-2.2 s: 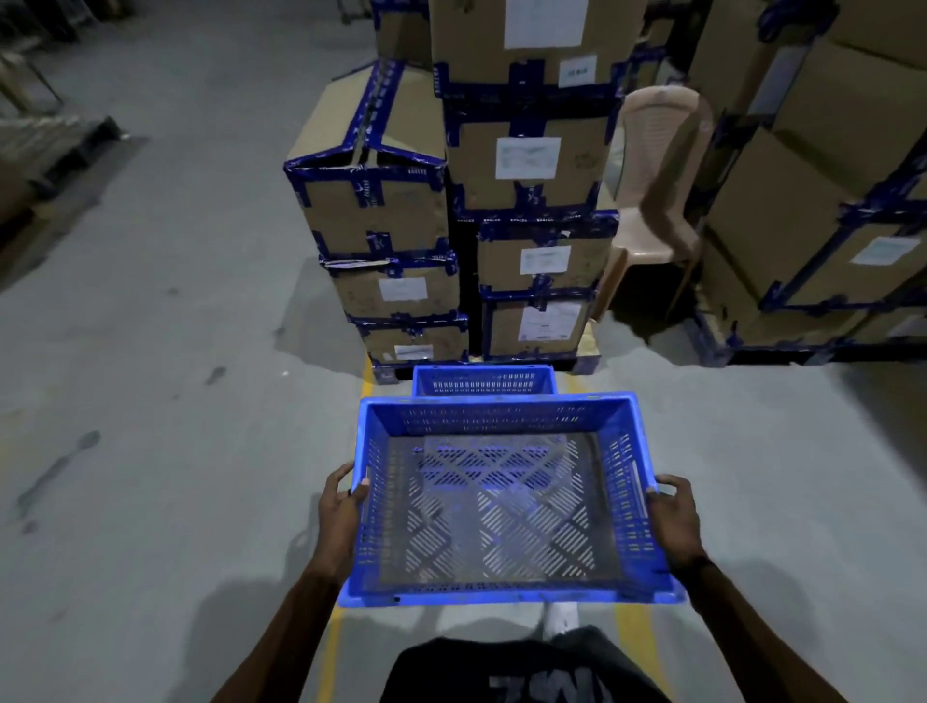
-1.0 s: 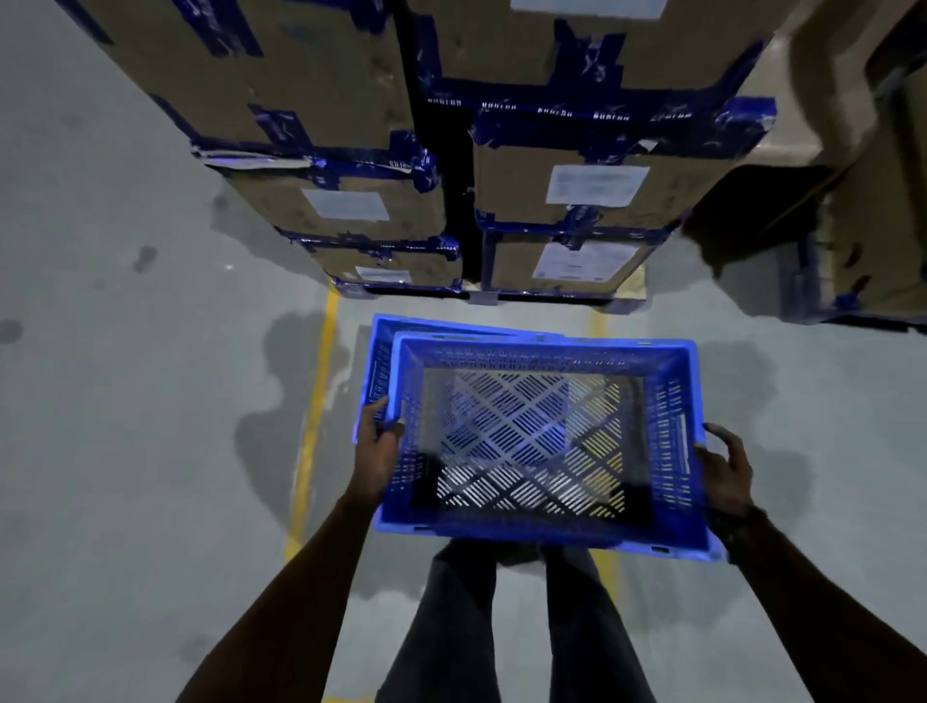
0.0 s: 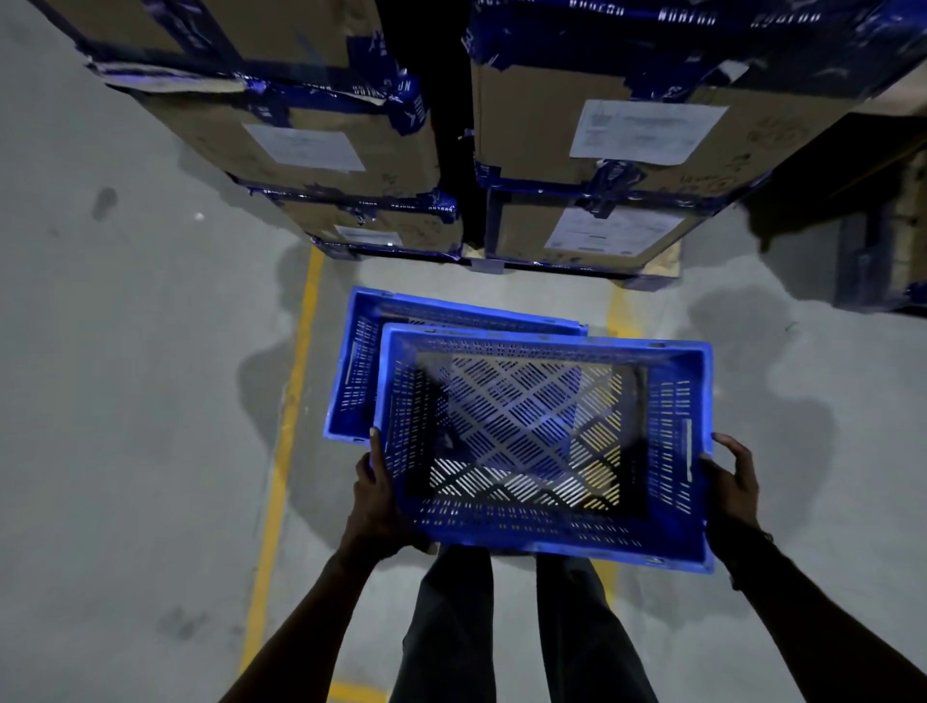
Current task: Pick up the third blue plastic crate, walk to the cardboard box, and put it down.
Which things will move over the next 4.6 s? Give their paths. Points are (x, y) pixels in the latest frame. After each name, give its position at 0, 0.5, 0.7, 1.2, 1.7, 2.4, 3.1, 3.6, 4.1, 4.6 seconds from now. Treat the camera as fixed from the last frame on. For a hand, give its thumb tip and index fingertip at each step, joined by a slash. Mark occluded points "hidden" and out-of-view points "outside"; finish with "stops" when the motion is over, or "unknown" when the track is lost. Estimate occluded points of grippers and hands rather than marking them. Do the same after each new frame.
blue plastic crate with lattice bottom: (542, 444) (488, 408) (464, 392) (455, 386) (452, 396) (453, 405) (451, 419) (453, 416) (445, 421) (447, 421)
left hand: (448, 549)/(371, 429) (389, 515)/(322, 395) (368, 493)/(298, 377) (350, 480)/(291, 361) (366, 467)/(291, 368) (344, 413)/(302, 368) (310, 401)/(295, 367) (316, 398)/(293, 368) (309, 396)/(290, 367) (308, 394)/(290, 365)
right hand: (702, 466)/(711, 442) (643, 424)/(656, 415) (612, 408)/(629, 395) (608, 416)/(616, 395) (605, 410)/(615, 391) (604, 416)/(618, 389) (580, 434)/(612, 395) (586, 423)/(608, 401) (580, 436)/(596, 411) (577, 439)/(596, 411)

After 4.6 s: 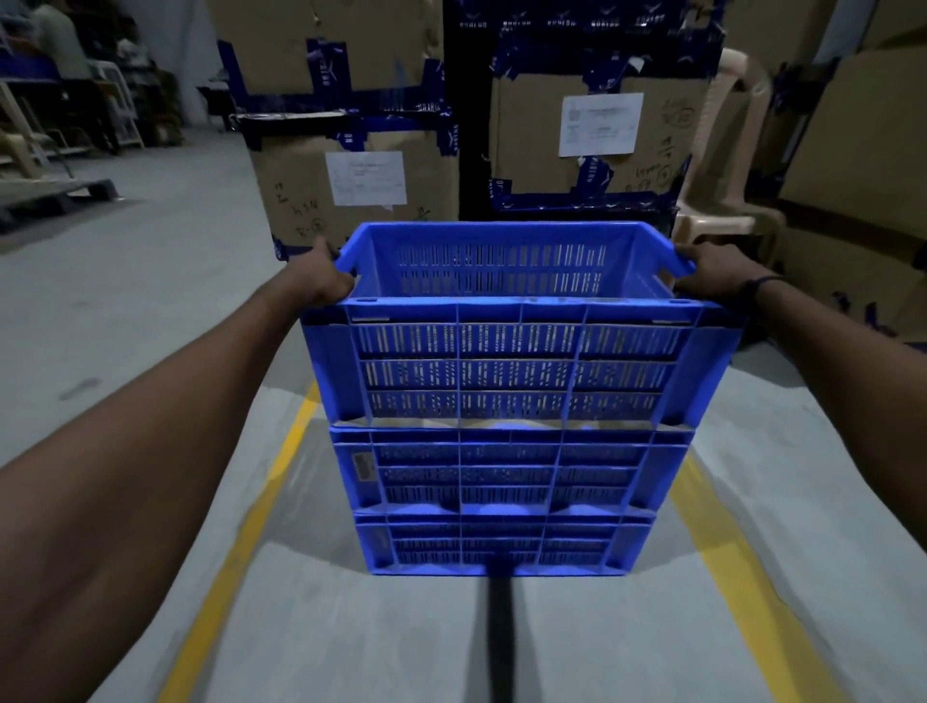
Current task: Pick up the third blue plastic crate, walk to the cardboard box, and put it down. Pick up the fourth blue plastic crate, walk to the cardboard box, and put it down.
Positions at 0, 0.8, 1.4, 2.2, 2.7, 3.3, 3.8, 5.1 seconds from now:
blue plastic crate with lattice bottom: (514, 326) (514, 326) (520, 306) (517, 193) (514, 176) (517, 178) (511, 175) outside
left hand: (346, 281)/(331, 258) (353, 286)/(334, 260) (356, 281)/(335, 260) (344, 292)/(340, 252) (354, 288)/(337, 249) (352, 304)/(334, 259) (355, 281)/(335, 259) outside
right hand: (675, 282)/(675, 255) (670, 282)/(675, 264) (665, 282)/(683, 255) (677, 293)/(675, 229) (675, 286)/(671, 224) (673, 258)/(673, 222) (663, 255)/(674, 230) unknown

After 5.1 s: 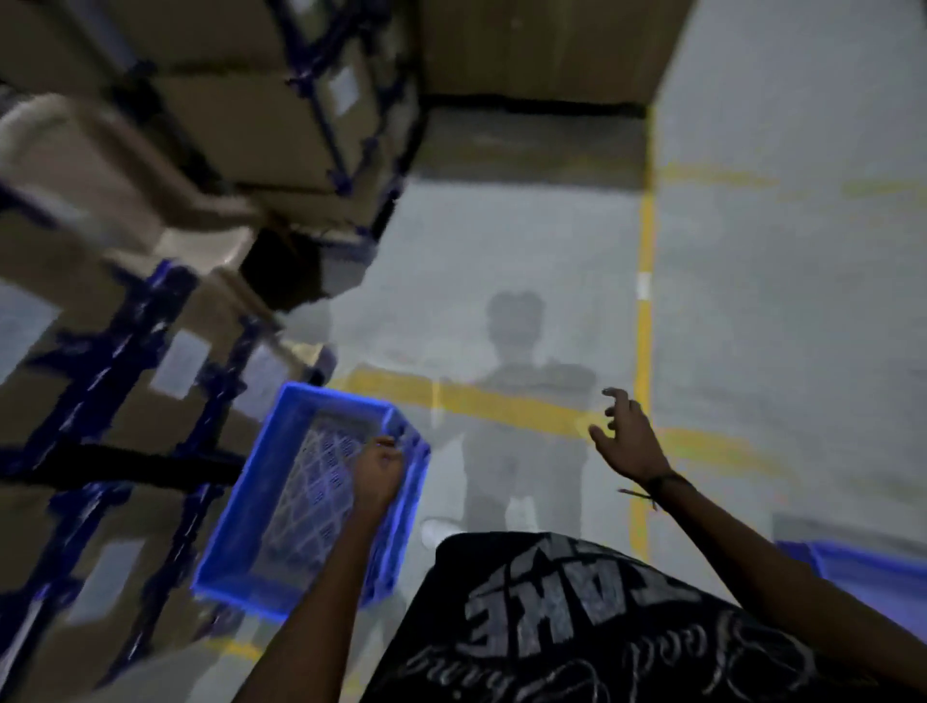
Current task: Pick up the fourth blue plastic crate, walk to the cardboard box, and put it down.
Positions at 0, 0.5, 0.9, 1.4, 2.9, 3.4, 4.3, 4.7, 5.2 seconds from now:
blue plastic crate with solid bottom: (866, 580) (866, 580) (866, 580) (866, 580) (866, 580) (891, 626) outside outside (744, 639)
left hand: (395, 451)/(398, 454) (780, 492)/(780, 489) outside outside (884, 629)/(846, 616) (855, 611)/(823, 601) outside outside outside
right hand: (589, 428)/(601, 395) outside outside outside outside outside outside outside (899, 541)/(891, 490)

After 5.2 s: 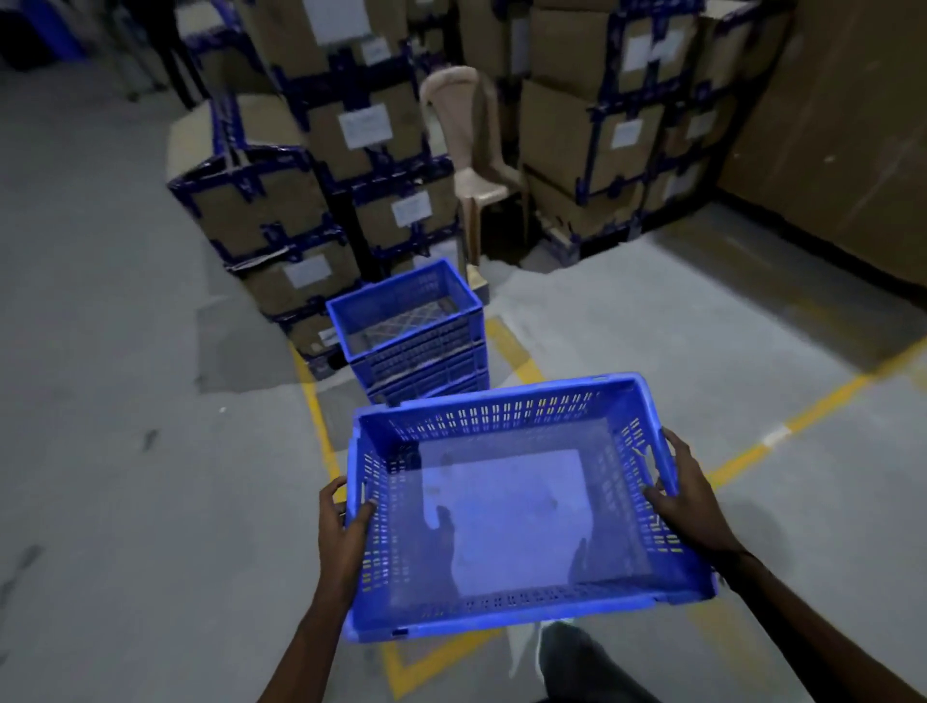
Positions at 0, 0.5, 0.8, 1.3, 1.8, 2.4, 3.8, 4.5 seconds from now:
blue plastic crate with solid bottom: (519, 507) (488, 381) (469, 337) (444, 289) (440, 280) (438, 278) (402, 269) (398, 267)
left hand: (369, 502)/(351, 481) (366, 397)/(345, 381) (362, 353)/(340, 342) (360, 301)/(344, 291) (374, 286)/(351, 289) (397, 286)/(351, 300) (372, 296)/(319, 292) (371, 295)/(317, 286)
right hand: (648, 490)/(659, 431) (587, 343)/(588, 299) (552, 298)/(549, 255) (509, 257)/(506, 228) (501, 246)/(497, 227) (500, 247)/(492, 231) (462, 236)/(458, 227) (461, 239)/(457, 224)

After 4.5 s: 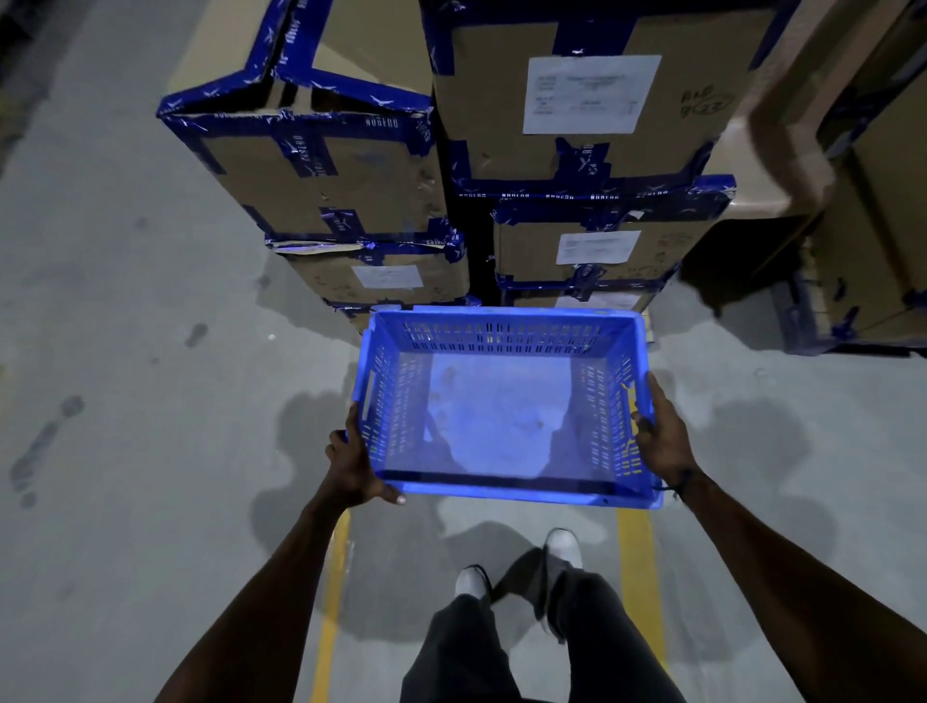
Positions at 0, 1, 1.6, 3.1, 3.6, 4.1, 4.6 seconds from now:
blue plastic crate with solid bottom: (503, 404) (496, 402) (491, 405) (493, 424) (492, 427) (493, 425) (495, 412)
left hand: (412, 509)/(346, 406) (406, 451)/(349, 406) (372, 435)/(350, 409) (368, 437)/(351, 410) (370, 441)/(352, 413) (376, 441)/(354, 411) (379, 437)/(352, 405)
right hand: (645, 418)/(655, 376) (626, 468)/(650, 416) (629, 469)/(647, 420) (632, 460)/(649, 417) (631, 457)/(650, 414) (631, 460)/(645, 417) (625, 454)/(646, 413)

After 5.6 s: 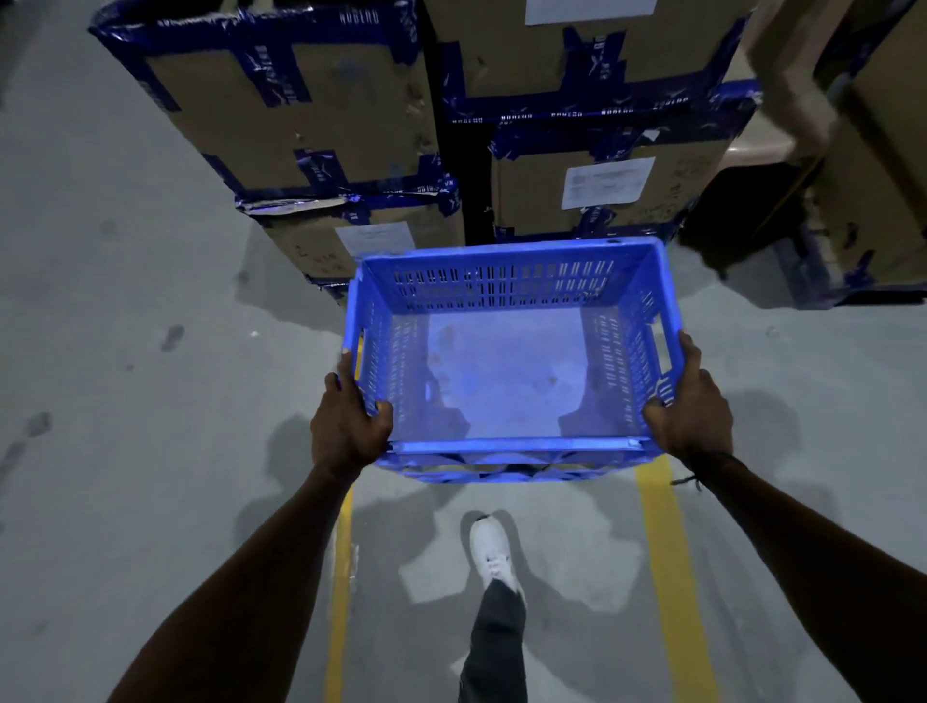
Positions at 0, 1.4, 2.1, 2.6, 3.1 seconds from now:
left hand: (387, 404)/(349, 354) (386, 411)/(348, 355) (409, 302)/(404, 245) (415, 303)/(423, 244) (415, 307)/(425, 245)
right hand: (652, 406)/(688, 336) (645, 390)/(685, 330) (548, 397)/(609, 382) (546, 384)/(610, 387) (541, 380)/(605, 390)

